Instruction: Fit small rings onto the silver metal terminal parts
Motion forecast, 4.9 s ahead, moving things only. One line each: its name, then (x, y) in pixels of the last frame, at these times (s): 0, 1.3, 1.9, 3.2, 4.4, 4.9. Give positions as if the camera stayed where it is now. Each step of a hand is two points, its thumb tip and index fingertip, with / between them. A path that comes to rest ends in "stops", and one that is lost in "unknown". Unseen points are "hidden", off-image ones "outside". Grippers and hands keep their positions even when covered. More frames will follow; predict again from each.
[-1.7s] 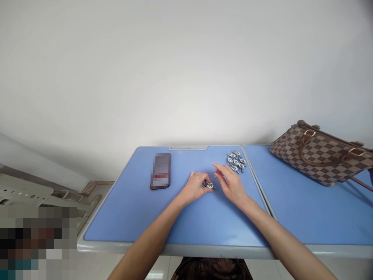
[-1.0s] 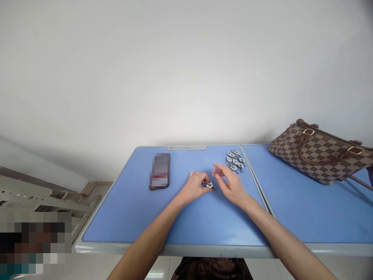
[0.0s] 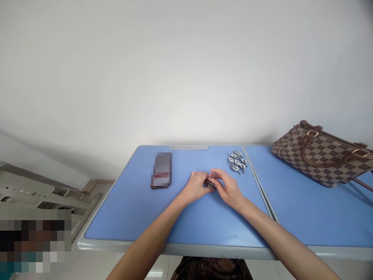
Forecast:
right hand: (214, 180)/(209, 172) (213, 177)/(207, 172) (214, 177)/(205, 169) (213, 179)/(203, 169) (214, 178)/(208, 167) (216, 179)/(211, 164)

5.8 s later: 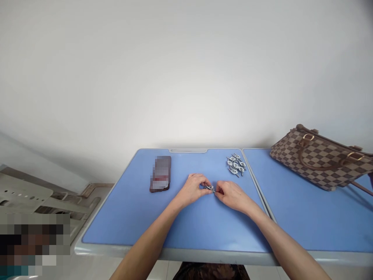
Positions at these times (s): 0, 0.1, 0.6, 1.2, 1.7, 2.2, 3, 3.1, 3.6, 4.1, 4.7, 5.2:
silver diamond-shaped plate: (210, 187) (209, 185) (200, 177) (204, 175) stops
small black ring: hidden hidden hidden (211, 189) (205, 175) (208, 172) hidden hidden hidden hidden (202, 169) (202, 169)
left hand: (212, 192)/(211, 189) (211, 189)/(210, 187) (201, 179)/(202, 177) (211, 190)/(212, 190) (204, 173)/(206, 175) (201, 171)/(205, 168) (215, 174)/(214, 176) (215, 175)/(214, 176) (212, 170)/(216, 178) (214, 176)/(214, 179) (200, 171)/(205, 172) (212, 197)/(205, 166)
right hand: (218, 193)/(218, 195) (219, 192)/(218, 194) (219, 193)/(219, 194) (219, 192)/(219, 194) (219, 192)/(219, 194) (218, 192)/(218, 193) (215, 175)/(214, 171) (215, 175)/(214, 171) (218, 177)/(211, 171) (217, 177)/(212, 173) (216, 176)/(212, 174) (222, 186)/(222, 186)

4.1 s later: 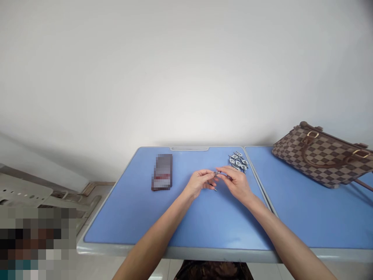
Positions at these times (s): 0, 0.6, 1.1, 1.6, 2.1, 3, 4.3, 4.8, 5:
black terminal body with metal pins: (213, 188) (213, 188) (213, 188) (213, 181) (210, 171) stops
terminal part with silver plate: (236, 169) (236, 169) (236, 169) (236, 169) (236, 169) (235, 165) (213, 190) stops
left hand: (217, 174)/(217, 177) (202, 169)/(206, 170) (214, 195)/(207, 164) (210, 187)/(204, 168) (208, 175)/(210, 167) (204, 171)/(206, 164) (215, 195)/(218, 190) (215, 195)/(214, 191) (214, 195)/(214, 191)
right hand: (220, 175)/(215, 170) (218, 174)/(214, 172) (225, 184)/(225, 184) (218, 187)/(222, 180) (213, 177)/(215, 171) (238, 169)/(237, 169) (224, 175)/(222, 183) (222, 177)/(221, 184) (222, 178)/(221, 185)

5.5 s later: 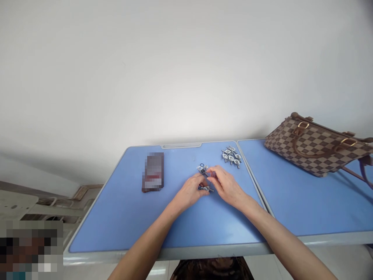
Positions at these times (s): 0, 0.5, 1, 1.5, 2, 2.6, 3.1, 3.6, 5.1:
right hand: (211, 177)/(207, 173) (212, 178)/(205, 175) (211, 180)/(204, 169) (210, 178)/(205, 170) (213, 176)/(210, 165) (211, 180)/(205, 173) (212, 178)/(205, 170) (211, 178)/(206, 171) (215, 176)/(214, 177)

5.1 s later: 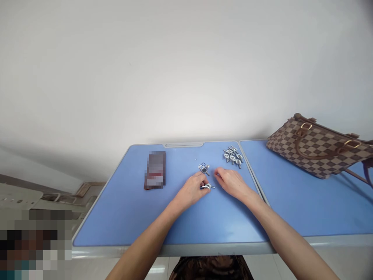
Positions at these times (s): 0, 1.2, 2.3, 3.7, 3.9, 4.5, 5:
left hand: (207, 190)/(208, 187) (206, 189)/(217, 190) (208, 190)/(209, 191) stops
right hand: (216, 175)/(215, 177) (225, 164)/(222, 167) (215, 178)/(213, 183) (212, 181)/(206, 177) (214, 181)/(205, 175) (211, 184)/(209, 178) (212, 179)/(203, 171)

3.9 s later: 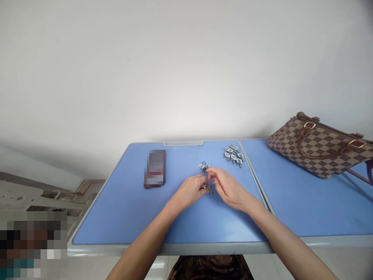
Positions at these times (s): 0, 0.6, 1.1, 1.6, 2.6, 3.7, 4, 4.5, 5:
left hand: (208, 190)/(208, 190) (209, 189)/(207, 190) (206, 187)/(207, 189) (206, 187)/(208, 188) (207, 187)/(207, 188) (207, 188)/(206, 190) (206, 188)/(206, 190) (208, 190)/(207, 189) (214, 185)/(211, 191)
right hand: (215, 180)/(205, 174) (211, 183)/(209, 177) (212, 178)/(204, 170) (212, 179)/(202, 171) (211, 179)/(205, 173) (213, 186)/(211, 189) (214, 186)/(211, 191) (219, 170)/(215, 172) (218, 169)/(215, 164)

